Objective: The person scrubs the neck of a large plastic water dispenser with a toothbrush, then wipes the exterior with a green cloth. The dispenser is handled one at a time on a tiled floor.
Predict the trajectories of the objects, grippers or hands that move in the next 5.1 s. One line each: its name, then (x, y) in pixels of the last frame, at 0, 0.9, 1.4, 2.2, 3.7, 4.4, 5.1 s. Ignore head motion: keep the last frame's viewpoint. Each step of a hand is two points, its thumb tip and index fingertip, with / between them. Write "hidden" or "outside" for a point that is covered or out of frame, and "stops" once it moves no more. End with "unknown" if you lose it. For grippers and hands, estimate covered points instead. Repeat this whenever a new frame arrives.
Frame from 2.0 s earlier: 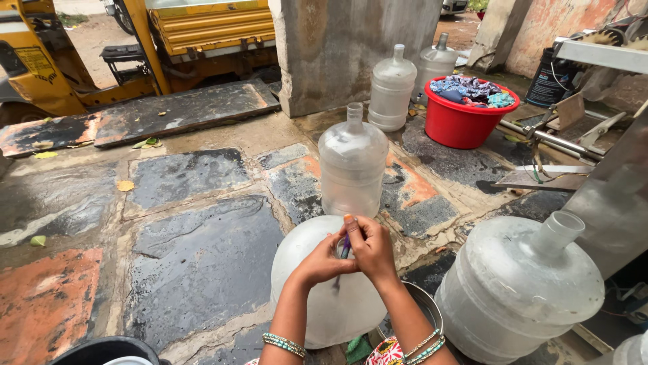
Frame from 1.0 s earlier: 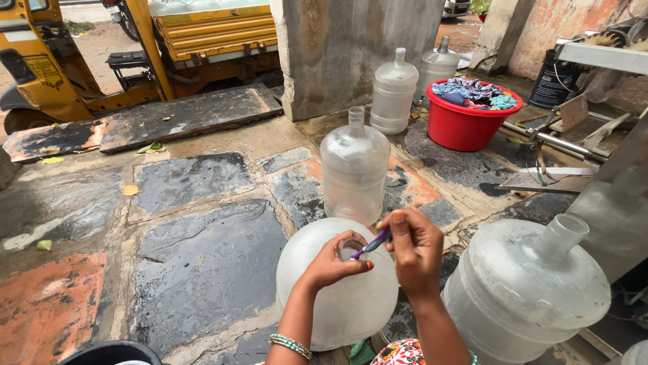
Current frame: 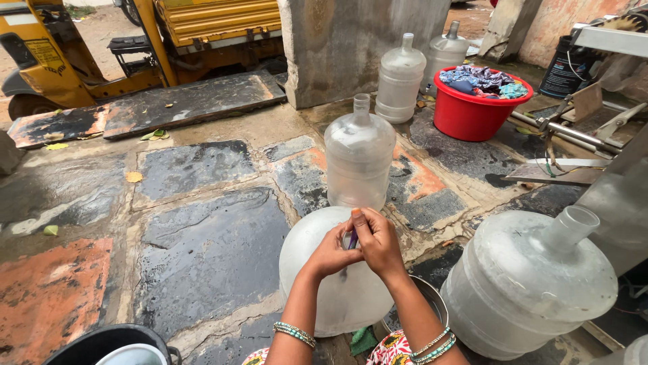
purple toothbrush: (352, 241) (350, 237) (361, 232) (358, 238) (357, 242) (356, 228) (356, 245)
right hand: (354, 210)/(351, 229) (352, 211)/(351, 224) (366, 210)/(366, 222) (361, 208)/(362, 224) (363, 208)/(361, 221) (367, 204)/(363, 216) (350, 213)/(356, 229)

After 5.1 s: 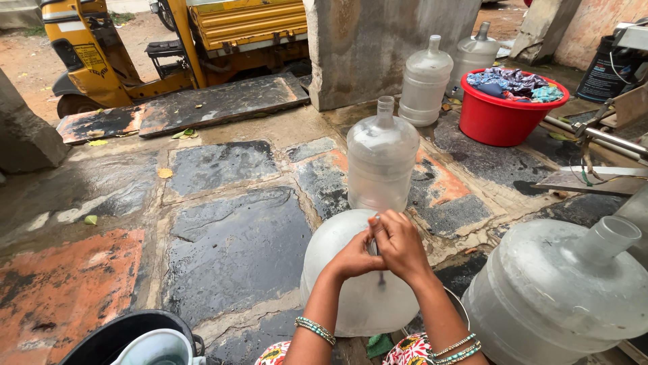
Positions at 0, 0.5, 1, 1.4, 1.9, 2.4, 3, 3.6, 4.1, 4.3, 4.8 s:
purple toothbrush: (378, 248) (399, 239) (394, 231) (372, 240) (393, 227) (390, 225) (372, 225) (373, 232) (383, 227) (377, 231) (381, 228)
left hand: (394, 263)/(394, 233) (398, 265)/(394, 243) (394, 260)/(390, 238) (391, 247)/(390, 221) (393, 250)/(385, 234) (392, 250)/(384, 233) (378, 239)/(358, 208) (395, 257)/(377, 221) (393, 251)/(379, 227) (395, 252)/(383, 224) (397, 250)/(384, 225)
right hand: (373, 217)/(378, 232) (420, 208)/(410, 225) (410, 196)/(402, 214) (368, 206)/(374, 220) (410, 193)/(399, 211) (405, 194)/(396, 211) (381, 200)/(378, 214) (377, 204)/(378, 221) (397, 197)/(388, 212) (386, 201)/(380, 219) (393, 203)/(385, 213)

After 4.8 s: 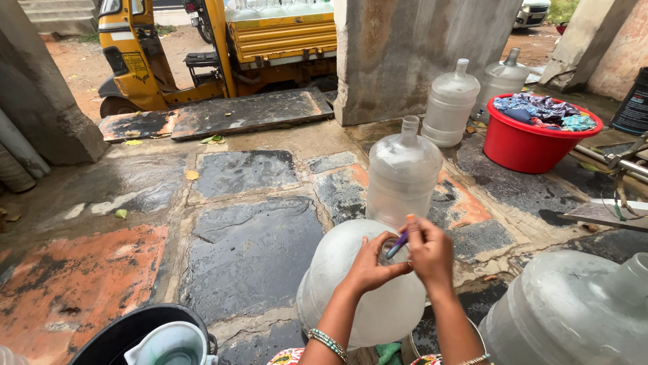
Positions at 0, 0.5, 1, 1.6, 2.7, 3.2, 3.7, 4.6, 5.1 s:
purple toothbrush: (398, 244) (421, 237) (406, 243) (397, 249) (393, 260) (397, 260) (416, 253) (409, 253) (391, 257)
left hand: (413, 268)/(401, 242) (408, 265)/(397, 244) (410, 270)/(402, 247) (405, 269)/(397, 245) (408, 275)/(401, 237) (392, 293)/(396, 239) (400, 290)/(398, 251) (399, 279)/(394, 251) (378, 293)/(381, 233)
right hand: (412, 219)/(403, 229) (452, 210)/(432, 223) (426, 216)/(412, 228) (413, 216)/(403, 232) (402, 220)/(397, 241) (402, 224)/(400, 240) (441, 220)/(428, 233) (430, 219)/(418, 238) (397, 226)/(394, 243)

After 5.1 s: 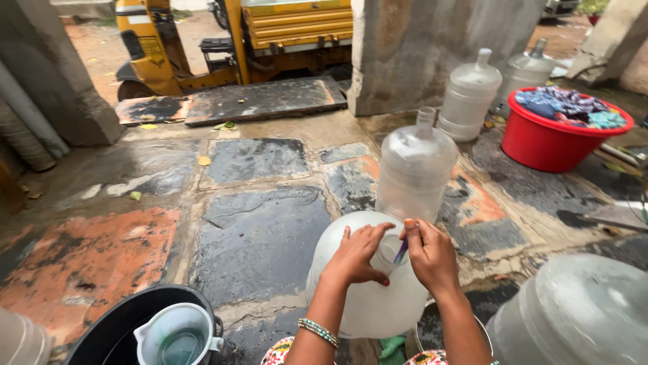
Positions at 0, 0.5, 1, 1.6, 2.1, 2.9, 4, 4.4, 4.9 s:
purple toothbrush: (401, 251) (422, 247) (404, 250) (409, 248) (400, 261) (413, 260) (399, 266) (408, 257) (408, 249)
left hand: (386, 287)/(391, 226) (390, 290)/(391, 243) (409, 291)/(395, 246) (407, 281)/(398, 247) (412, 286)/(403, 244) (412, 292)/(403, 241) (397, 296)/(391, 245) (401, 298)/(394, 247) (404, 289)/(392, 243)
right hand: (409, 220)/(405, 237) (444, 217)/(430, 232) (420, 217)/(411, 232) (432, 214)/(420, 229) (410, 222)/(406, 236) (422, 224)/(418, 244) (406, 225)/(404, 245) (429, 222)/(418, 240) (426, 223)/(413, 242)

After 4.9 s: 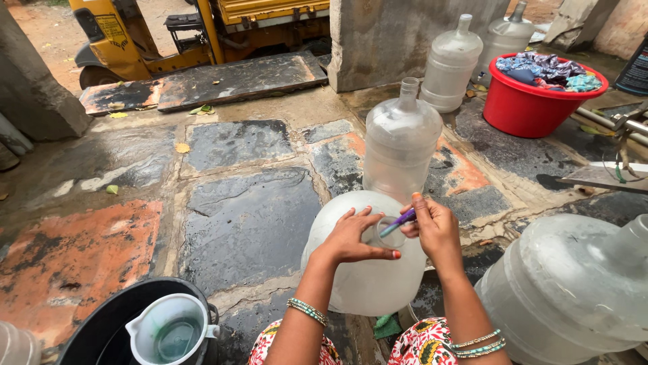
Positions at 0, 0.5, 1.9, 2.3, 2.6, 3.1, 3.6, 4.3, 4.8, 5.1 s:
purple toothbrush: (399, 221) hidden (393, 224) (383, 233) (388, 225) (389, 226) (394, 230) (395, 235) (387, 242) (415, 235)
left hand: (396, 261)/(383, 216) (399, 273)/(394, 224) (394, 260)/(388, 220) (400, 253)/(393, 211) (375, 258)/(378, 197) (367, 273)/(379, 203) (381, 264)/(388, 211) (392, 263)/(385, 219) (389, 260)/(379, 222) (391, 261)/(379, 224)
right hand: (416, 194)/(404, 214) (379, 211)/(387, 214) (414, 190)/(404, 204) (395, 197)/(392, 209) (396, 197)/(396, 210) (397, 194)/(395, 210) (403, 194)/(401, 209) (405, 198)/(401, 214) (394, 204)/(393, 218) (432, 207)/(425, 223)

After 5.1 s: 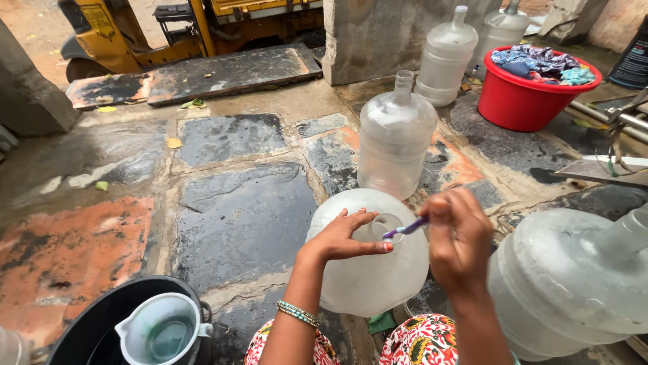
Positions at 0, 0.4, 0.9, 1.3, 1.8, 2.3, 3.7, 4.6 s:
purple toothbrush: (412, 226) (389, 228) (393, 230) (423, 227) (419, 223) (407, 231) (441, 231) hidden
large translucent plastic water jug: (368, 253) (365, 252) (366, 251) (373, 250) (376, 251) stops
left hand: (387, 253)/(375, 216) (392, 253)/(380, 215) (395, 251)/(385, 215) (397, 251)/(386, 216) (397, 252)/(388, 217) (401, 253)/(395, 218) stops
right hand: (430, 198)/(422, 214) (397, 190)/(395, 207) (400, 194)/(398, 211) (445, 200)/(436, 216) (438, 190)/(429, 209) (415, 191)/(412, 209) (469, 201)/(455, 221) (396, 211)/(399, 219)

